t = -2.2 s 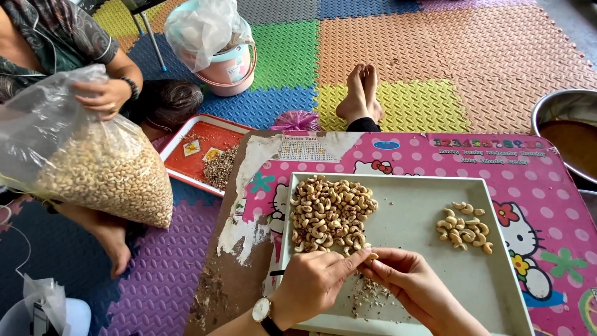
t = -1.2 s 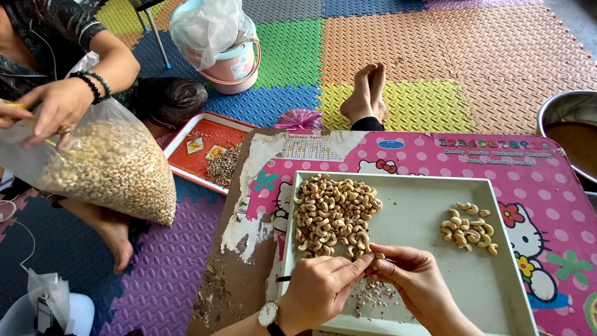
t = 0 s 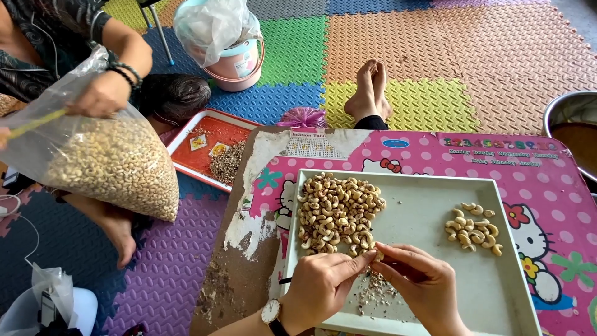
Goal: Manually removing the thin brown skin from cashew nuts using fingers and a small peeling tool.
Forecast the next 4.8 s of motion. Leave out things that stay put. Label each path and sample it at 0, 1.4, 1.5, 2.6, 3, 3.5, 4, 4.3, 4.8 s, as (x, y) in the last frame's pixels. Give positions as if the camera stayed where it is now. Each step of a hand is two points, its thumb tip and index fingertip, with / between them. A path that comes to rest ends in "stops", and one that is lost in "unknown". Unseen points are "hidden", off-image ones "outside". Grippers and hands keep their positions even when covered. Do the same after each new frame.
small black peeling tool: (285, 281) (276, 279) (274, 276) (281, 258) (290, 260) (295, 265) (293, 278) (286, 282) (283, 280)
left hand: (357, 272)/(373, 251) (349, 253)/(353, 236) (344, 249)/(349, 229) (351, 256)/(351, 240) (351, 261)/(356, 246) (362, 273)/(368, 252) (368, 270)/(369, 232) (352, 265)/(366, 235) (345, 272)/(369, 243)
right hand: (378, 271)/(378, 248) (435, 234)/(433, 212) (451, 227)/(454, 215) (390, 253)/(381, 244) (376, 265)/(367, 247) (378, 267)/(373, 263) (383, 263)/(371, 238) (381, 262)/(370, 241) (379, 263)/(369, 243)

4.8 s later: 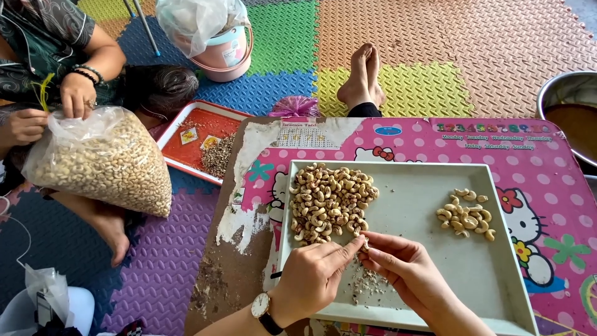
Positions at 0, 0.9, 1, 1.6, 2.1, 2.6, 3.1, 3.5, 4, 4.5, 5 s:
small black peeling tool: (276, 275) (279, 272) (278, 272) (289, 278) (292, 280) (281, 283) (277, 280) (278, 275) stops
cashew nut: (364, 245) (365, 247) (366, 247) (387, 254) (390, 257) (376, 250) (366, 247) stops
left hand: (339, 265)/(362, 235) (345, 259)/(366, 239) (345, 258)/(366, 238) (353, 271)/(374, 252) (359, 271)/(379, 255) (349, 266)/(369, 245) (343, 265)/(364, 240) stops
right hand: (374, 254)/(365, 234) (377, 253)/(367, 235) (376, 252)/(367, 235) (400, 254)/(391, 246) (404, 258)/(397, 246) (395, 258)/(384, 244) (379, 256)/(368, 242) stops

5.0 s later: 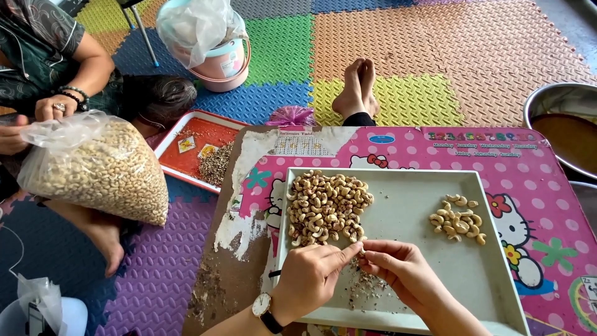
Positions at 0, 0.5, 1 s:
left hand: (339, 264)/(360, 242) (339, 259)/(350, 234) (344, 264)/(359, 239)

